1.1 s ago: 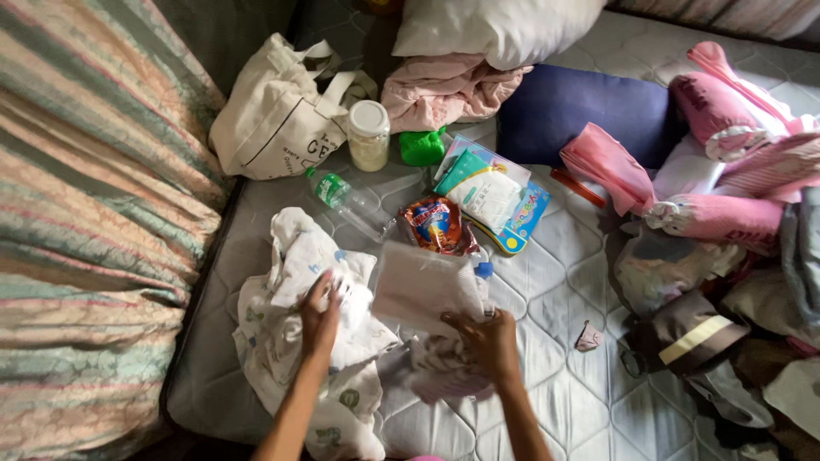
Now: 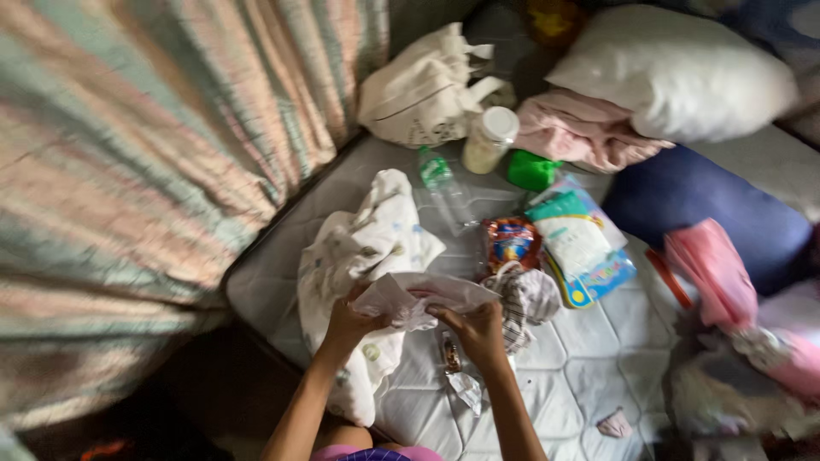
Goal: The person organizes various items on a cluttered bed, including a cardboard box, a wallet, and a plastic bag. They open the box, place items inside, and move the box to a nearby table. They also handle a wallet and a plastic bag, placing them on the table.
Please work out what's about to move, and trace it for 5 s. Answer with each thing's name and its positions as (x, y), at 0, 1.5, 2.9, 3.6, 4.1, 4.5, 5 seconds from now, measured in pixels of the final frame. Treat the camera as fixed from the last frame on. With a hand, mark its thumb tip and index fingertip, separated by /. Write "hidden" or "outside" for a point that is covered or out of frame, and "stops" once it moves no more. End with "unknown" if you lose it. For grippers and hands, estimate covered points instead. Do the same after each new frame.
white plastic mailer bag with label: (420, 298) outside outside outside outside outside outside
left hand: (389, 323)/(384, 289) outside outside outside outside outside outside
right hand: (433, 310)/(431, 292) outside outside outside outside outside outside

